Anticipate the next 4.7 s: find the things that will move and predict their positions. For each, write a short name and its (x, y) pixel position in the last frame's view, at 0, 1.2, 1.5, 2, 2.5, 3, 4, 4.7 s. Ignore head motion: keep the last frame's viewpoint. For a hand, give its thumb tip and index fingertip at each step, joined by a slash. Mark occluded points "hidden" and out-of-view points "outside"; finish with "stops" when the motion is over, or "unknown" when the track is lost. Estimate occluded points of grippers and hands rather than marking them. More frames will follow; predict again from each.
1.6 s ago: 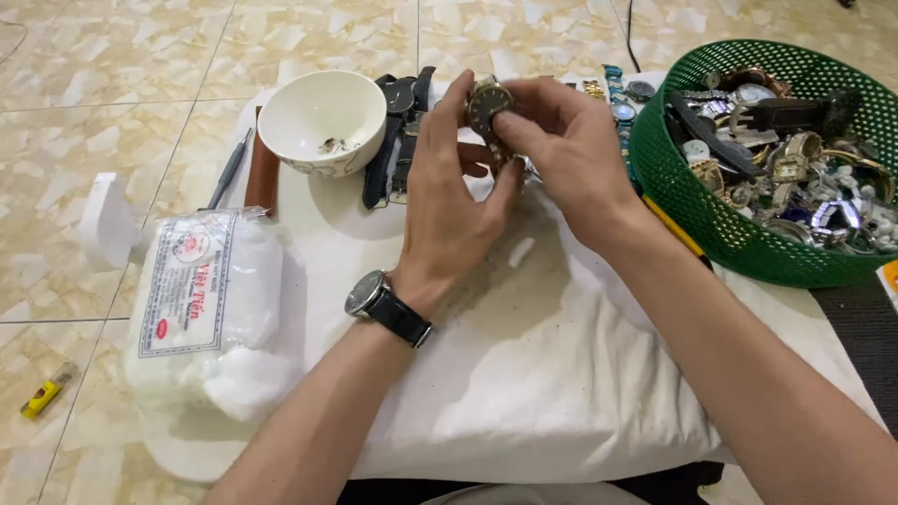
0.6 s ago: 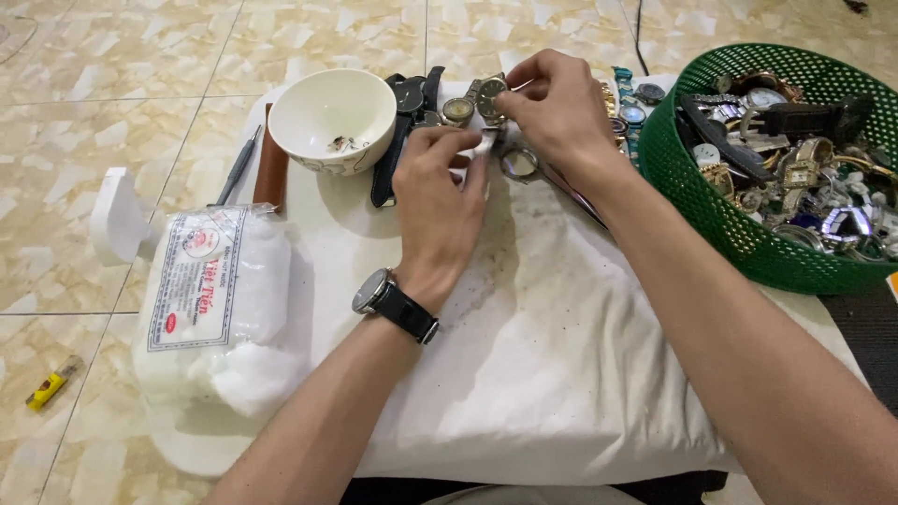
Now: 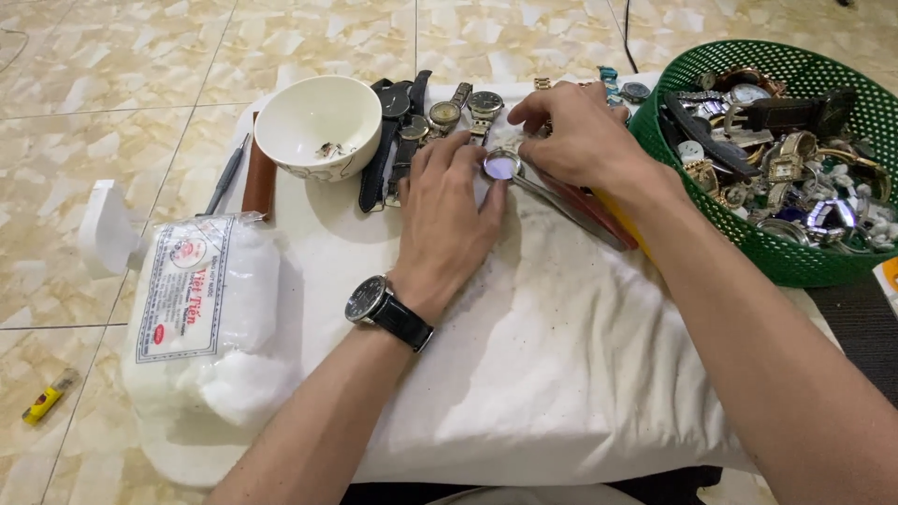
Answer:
round silver watch case: (501, 167) (501, 165) (501, 164) (500, 164) (488, 160) (469, 156) hidden hidden
left hand: (499, 180)/(484, 154) (492, 182)/(492, 162) (487, 184)/(485, 155) (480, 191)/(481, 165) (471, 148)/(453, 130) (461, 147)/(458, 135) (492, 161)/(491, 158) (469, 168)/(472, 147)
right hand: (521, 144)/(508, 122) (499, 160)/(500, 163) (509, 174)/(504, 168) (493, 178)/(497, 140) (479, 177)/(496, 137) (511, 177)/(508, 146) (731, 161)/(745, 153) (799, 126)/(786, 128)

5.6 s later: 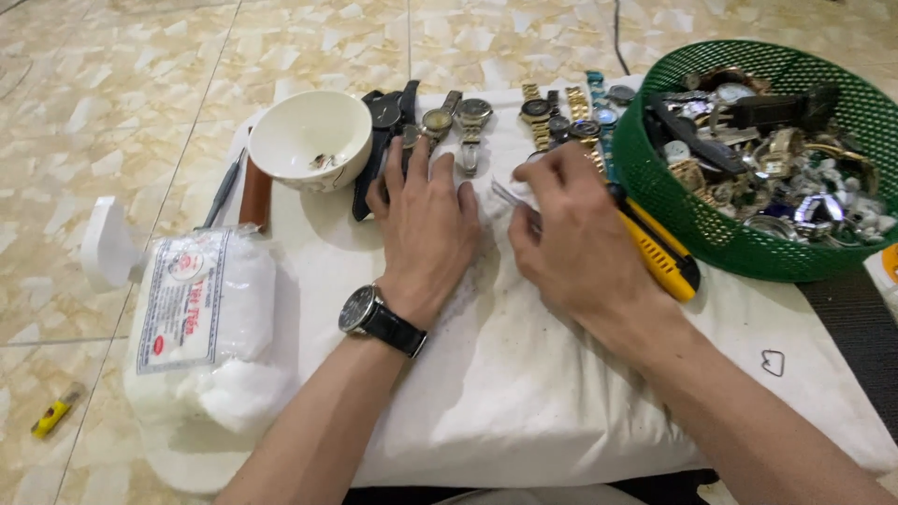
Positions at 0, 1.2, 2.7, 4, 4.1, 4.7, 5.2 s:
metal tweezers: (519, 203) hidden (533, 178) (524, 214) (526, 204) (504, 228) (306, 333)
small silver watch with gold dial: (436, 122) (446, 167) (458, 185) (472, 214) (480, 211) (465, 215) (465, 215)
left hand: (463, 191)/(451, 162) (458, 192)/(443, 150) (462, 203)/(443, 163) (451, 228)/(458, 192) (446, 225)/(452, 192) (395, 186)/(409, 166) (219, 229)/(232, 217)
right hand: (518, 208)/(512, 178) (528, 170)/(507, 165) (551, 189)/(526, 171) (522, 218)/(505, 190) (529, 213)/(517, 186) (471, 223)/(456, 199) (314, 343)/(310, 330)

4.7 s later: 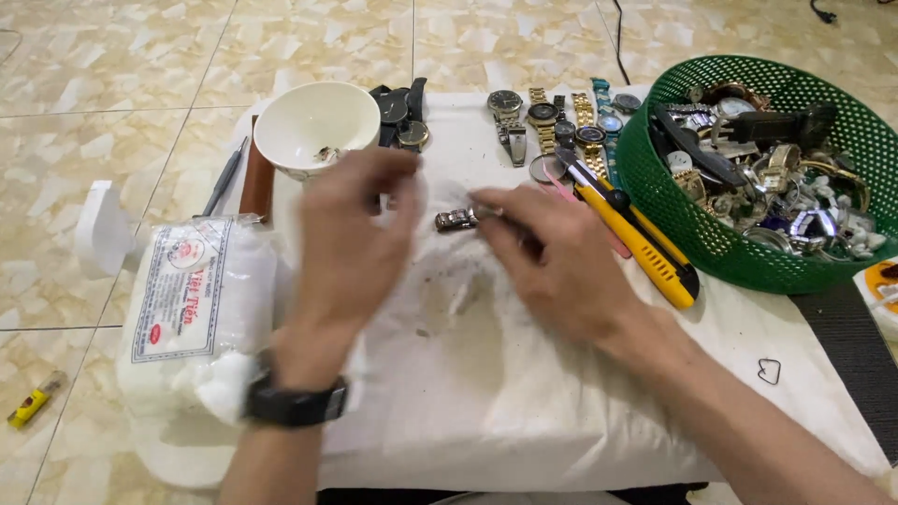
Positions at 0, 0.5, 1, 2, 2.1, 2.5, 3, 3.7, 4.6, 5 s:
metal tweezers: (514, 227) (310, 324) (284, 335) (308, 315) (310, 309) (327, 295) (354, 275) (368, 190) (389, 209) (363, 212)
plastic bag of cotton wool: (201, 311) (201, 311) (234, 312) (218, 309) (235, 302) (256, 276) stops
left hand: (407, 180)/(422, 160) (225, 214)/(238, 203) (128, 199)/(146, 192) (183, 237)/(204, 223) (203, 261)/(202, 237) (270, 250)/(257, 219) (282, 257)/(275, 224) (345, 226)/(310, 170) (297, 203)/(311, 167) (278, 196)/(275, 198)
right hand: (481, 221)/(467, 195) (318, 334)/(314, 321) (306, 334)/(306, 337) (329, 317)/(326, 321) (334, 311)/(334, 312) (347, 298)/(344, 301) (375, 292)/(369, 291) (388, 211)/(383, 214) (408, 227)/(401, 239) (374, 228)/(371, 237)

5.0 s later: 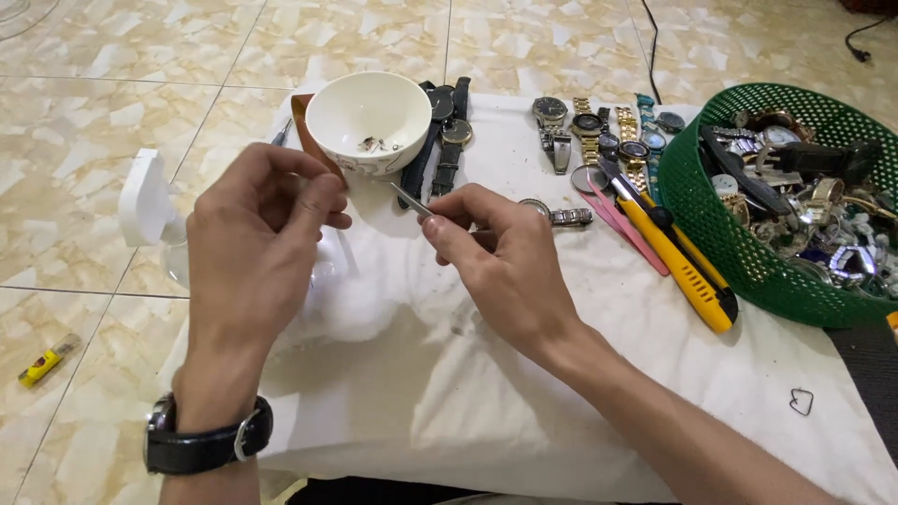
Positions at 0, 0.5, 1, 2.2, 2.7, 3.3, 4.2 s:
metal tweezers: (417, 205) (377, 200) (367, 194) (323, 186) (316, 194) (325, 187) (329, 196)
left hand: (336, 181)/(332, 182) (319, 165)/(306, 194) (284, 143)/(310, 170) (243, 175)/(262, 163) (244, 181)/(263, 172) (244, 183)/(267, 177) (262, 182)/(273, 180)
right hand: (427, 222)/(422, 231) (390, 218)/(386, 227) (383, 213)/(382, 224) (332, 199)/(322, 196) (332, 205)/(320, 194) (340, 195)/(325, 192) (337, 206)/(326, 202)

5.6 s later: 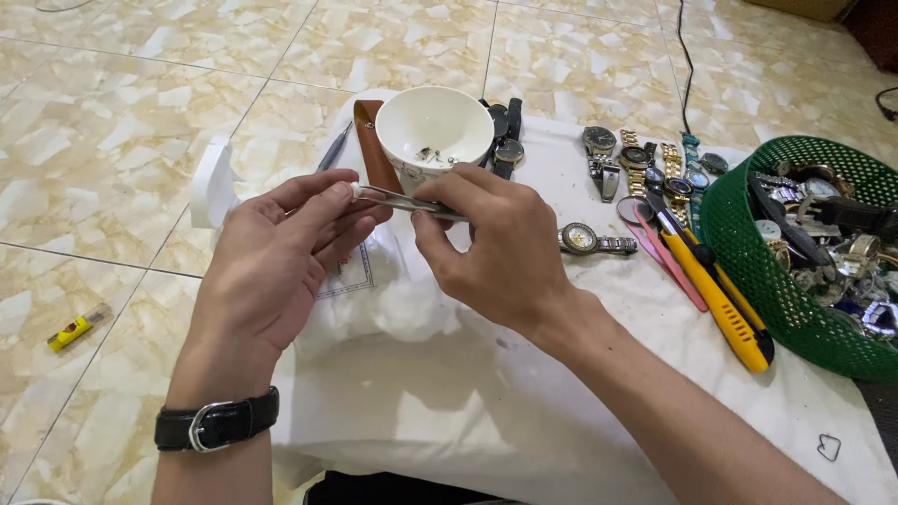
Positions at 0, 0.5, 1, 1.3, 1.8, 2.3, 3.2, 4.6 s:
metal tweezers: (406, 202) (390, 193) (304, 139) (261, 133) (244, 139) (243, 141) (246, 143) (285, 124)
small white cotton tuft: (355, 192) (351, 182) (272, 135) (233, 131) (219, 136) (221, 137) (221, 139) (235, 103)
clear spray bottle with white trigger: (212, 187) (212, 187) (212, 187) (187, 210) (181, 207) (190, 209) (204, 210) (243, 200)
left hand: (346, 186)/(354, 181) (338, 176)/(350, 173) (186, 172)/(190, 165) (256, 208)/(240, 181) (240, 221)/(244, 190) (240, 221)/(244, 191) (237, 222)/(243, 195) (137, 150)/(128, 138)
right hand: (422, 212)/(414, 210) (415, 198)/(405, 202) (329, 143)/(319, 159) (301, 141)/(287, 163) (267, 153)/(271, 159) (265, 152)/(265, 161) (268, 152)/(266, 162) (292, 130)/(294, 144)

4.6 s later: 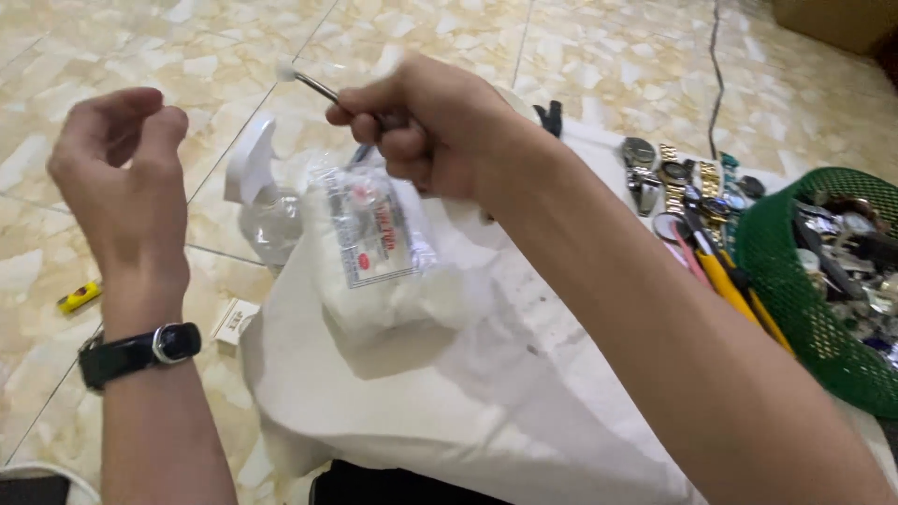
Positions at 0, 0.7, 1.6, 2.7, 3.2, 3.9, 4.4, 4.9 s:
metal tweezers: (334, 97) (682, 273) (674, 274) (681, 284) (682, 280) (692, 283) (692, 283) (676, 276)
small silver watch with gold dial: (617, 243) (617, 243) (627, 249) (629, 247) (637, 251) stops
small white cotton tuft: (285, 70) (659, 243) (643, 247) (650, 255) (649, 249) (652, 253) (656, 253) (649, 250)
left hand: (174, 112)/(164, 98) (619, 272)/(605, 227) (633, 265)/(615, 236) (634, 263)/(614, 229) (634, 263)/(638, 248) (636, 265)/(634, 254) stops
right hand: (341, 103)/(341, 119) (684, 281)/(674, 301) (682, 283)/(674, 282) (688, 296)/(679, 286) (684, 288)/(677, 278) (709, 293)/(695, 290) (706, 290)/(699, 281) (690, 286)/(680, 278)

